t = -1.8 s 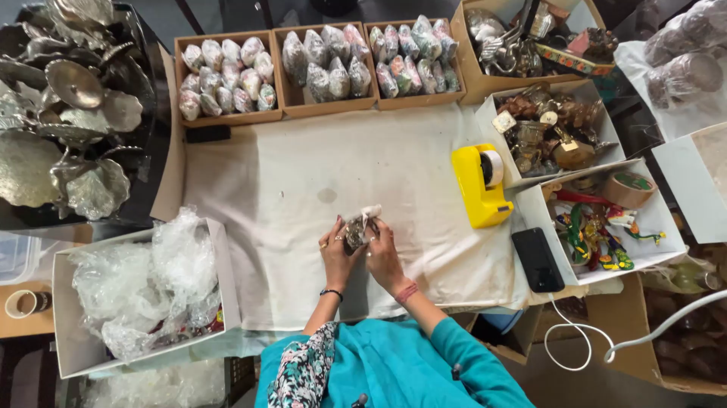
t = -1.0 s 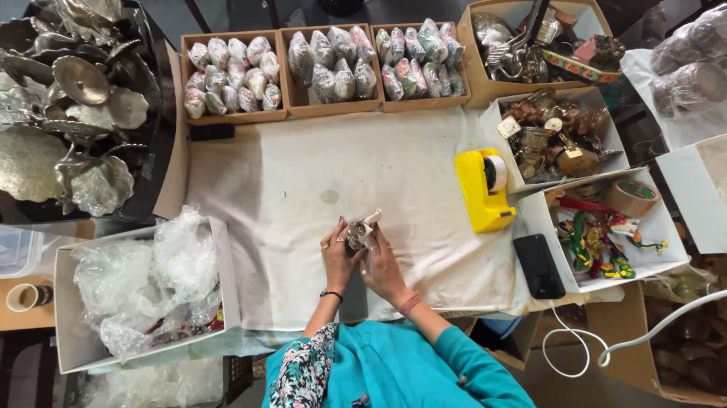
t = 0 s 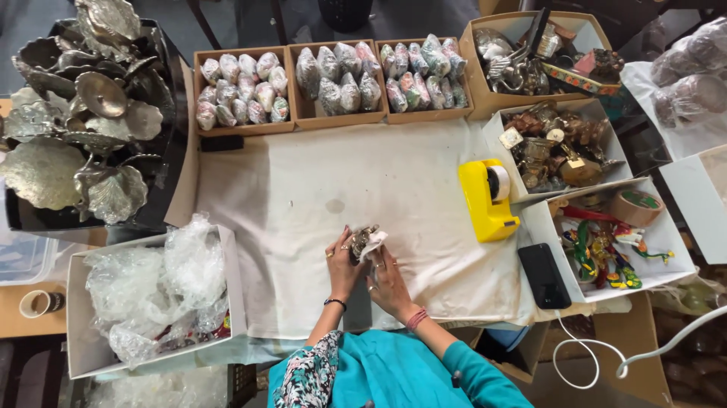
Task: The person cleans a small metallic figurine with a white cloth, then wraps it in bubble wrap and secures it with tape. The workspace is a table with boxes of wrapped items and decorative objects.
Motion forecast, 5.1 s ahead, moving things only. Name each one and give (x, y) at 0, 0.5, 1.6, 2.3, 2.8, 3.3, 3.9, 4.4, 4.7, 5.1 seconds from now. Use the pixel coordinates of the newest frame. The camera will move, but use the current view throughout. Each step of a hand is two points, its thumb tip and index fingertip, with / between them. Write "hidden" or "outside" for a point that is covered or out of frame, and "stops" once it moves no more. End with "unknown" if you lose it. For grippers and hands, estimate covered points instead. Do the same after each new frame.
left hand: (366, 261)/(356, 234) (369, 261)/(353, 236) (370, 256)/(357, 230) (368, 252)/(353, 230) (373, 246)/(330, 226) (371, 244)/(355, 218) (367, 241)/(357, 224) stops
right hand: (369, 279)/(372, 246) (374, 252)/(373, 239) (377, 245)/(379, 233) stops

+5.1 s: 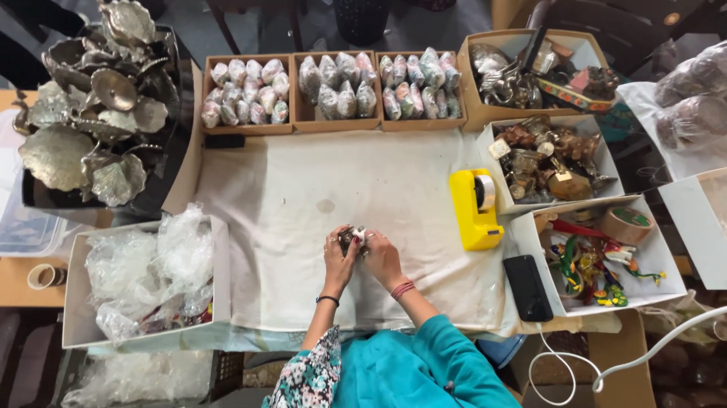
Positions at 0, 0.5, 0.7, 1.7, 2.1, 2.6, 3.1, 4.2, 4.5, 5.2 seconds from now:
small white cloth: (359, 235) (364, 238) (366, 238) (348, 227) (340, 228) (350, 235) (351, 233) (364, 210) (349, 208) (348, 206)
left hand: (355, 239)/(345, 226) (360, 248)/(338, 224) (361, 252)/(336, 224) (362, 253)/(350, 243) (352, 251)/(348, 231) (354, 257)/(350, 244) (353, 253)/(348, 238) (370, 251)/(354, 223) (367, 258)/(352, 225) (369, 262)/(353, 221)
right hand: (367, 247)/(366, 240) (369, 245)/(368, 237) (370, 246)/(368, 239) (358, 250)/(353, 229) (338, 257)/(345, 230) (343, 258)/(352, 233) (339, 261)/(359, 231) (378, 234)/(372, 213) (349, 243)/(354, 215) (344, 243)/(354, 209)

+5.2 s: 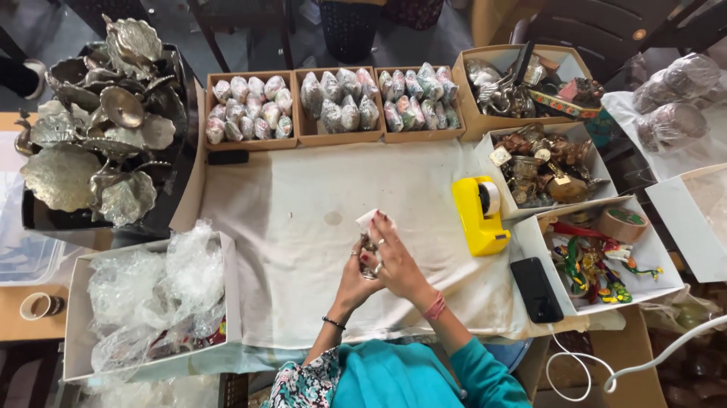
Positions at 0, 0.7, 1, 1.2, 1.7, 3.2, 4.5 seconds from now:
small metallic figurine: (369, 254) (376, 261) (377, 261) (363, 258) (380, 274) (348, 248) (353, 253)
small white cloth: (368, 220) (386, 231) (387, 230) (374, 236) (385, 234) (354, 250) (368, 251)
left hand: (391, 275)/(371, 234) (381, 292)/(368, 239) (382, 294)/(373, 241) (371, 282)/(362, 239) (383, 300)/(373, 242) (371, 277)/(334, 234) (378, 277)/(341, 237)
right hand: (365, 257)/(374, 222) (395, 236)/(387, 227) (395, 233)/(387, 226) (395, 240)/(379, 230) (396, 230)/(389, 225) (360, 280)/(357, 257) (368, 262)/(371, 254)

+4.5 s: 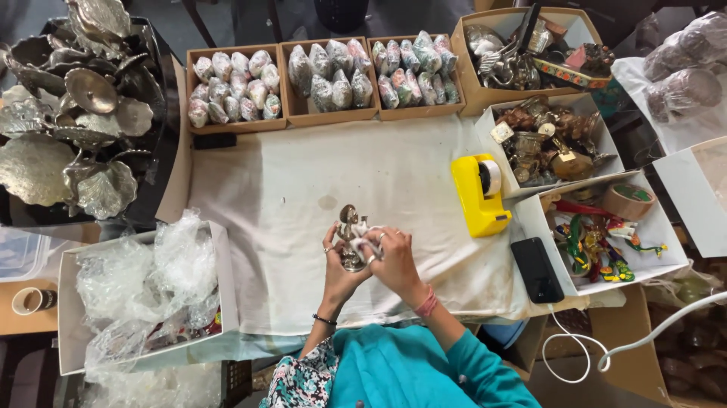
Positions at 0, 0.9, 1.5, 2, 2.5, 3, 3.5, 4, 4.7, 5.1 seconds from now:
small white cloth: (365, 237) (365, 239) (357, 253) (372, 247) (368, 226) (366, 225) (370, 233) (382, 231) (365, 238) (369, 249)
left hand: (376, 263)/(337, 223) (343, 248)/(345, 232) (340, 247)/(338, 228) (345, 251)/(333, 227) (353, 247)/(348, 230) (363, 252)/(356, 233) (348, 251)/(345, 236) (346, 247)/(348, 234) (351, 248)/(344, 237) (338, 243)/(346, 236)
right hand: (365, 248)/(368, 240) (375, 249)/(372, 239) (371, 263)/(363, 258) (379, 260)/(374, 252) (382, 240)/(377, 230) (372, 229)/(376, 223) (375, 242)/(376, 237) (389, 238)/(387, 231) (370, 245)/(368, 237) (375, 249)/(370, 240)

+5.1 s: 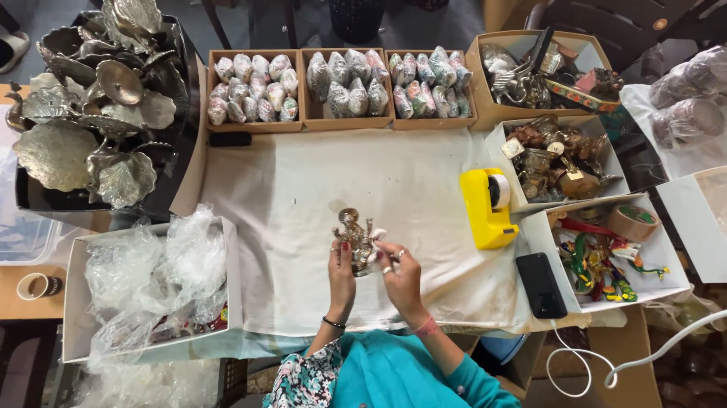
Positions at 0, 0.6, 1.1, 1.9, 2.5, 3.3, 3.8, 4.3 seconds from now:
small metallic figurine: (354, 241) (363, 248) (364, 247) (361, 249) (357, 251) (368, 172) (364, 196) (375, 201)
small white cloth: (376, 252) (384, 253) (382, 238) (380, 260) (375, 256) (394, 188) (388, 205) (404, 209)
left hand: (345, 244)/(353, 238) (345, 246)/(360, 249) (348, 244)/(359, 243) (354, 249)/(353, 239) (345, 251)/(348, 244) (362, 172)/(365, 158) (362, 190)/(372, 191) (370, 195)/(376, 190)
right hand: (382, 252)/(377, 243) (384, 254)/(379, 251) (391, 241)/(389, 229) (379, 257)/(377, 248) (372, 266)/(379, 251) (396, 209)/(395, 183) (393, 222)/(389, 205) (406, 223)/(405, 203)

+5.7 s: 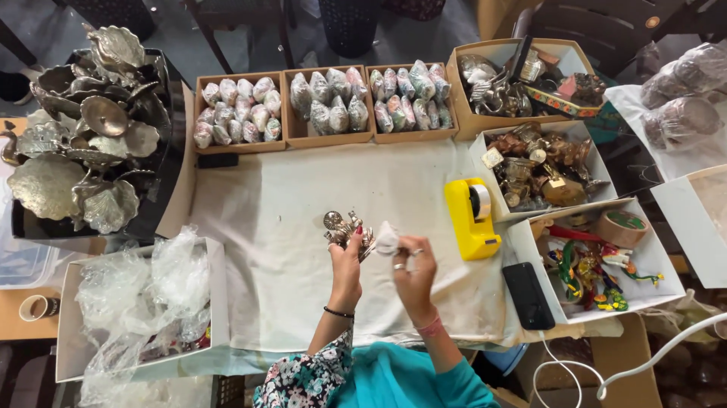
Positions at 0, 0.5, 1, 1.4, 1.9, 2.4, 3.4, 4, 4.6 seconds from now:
small metallic figurine: (344, 233) (340, 235) (337, 232) (336, 237) (343, 240) (351, 239) (356, 252) (379, 239) (367, 245)
small white cloth: (386, 239) (368, 242) (361, 242) (363, 243) (365, 238) (365, 252) (368, 239) (373, 243) (379, 248)
left hand: (358, 231)/(360, 231) (353, 233)/(354, 236) (346, 229)/(351, 232) (334, 228)/(338, 230) (327, 230)/(342, 231) (343, 229)/(343, 232) (330, 226)/(345, 233) (390, 260)/(356, 242) (343, 245)/(371, 239)
right hand: (398, 252)/(396, 244) (372, 257)/(367, 243) (367, 261)/(360, 249) (367, 257)/(365, 241) (364, 254)/(362, 236) (366, 255)/(367, 238) (380, 238)/(370, 241) (408, 223)/(396, 224) (372, 249)/(377, 241)

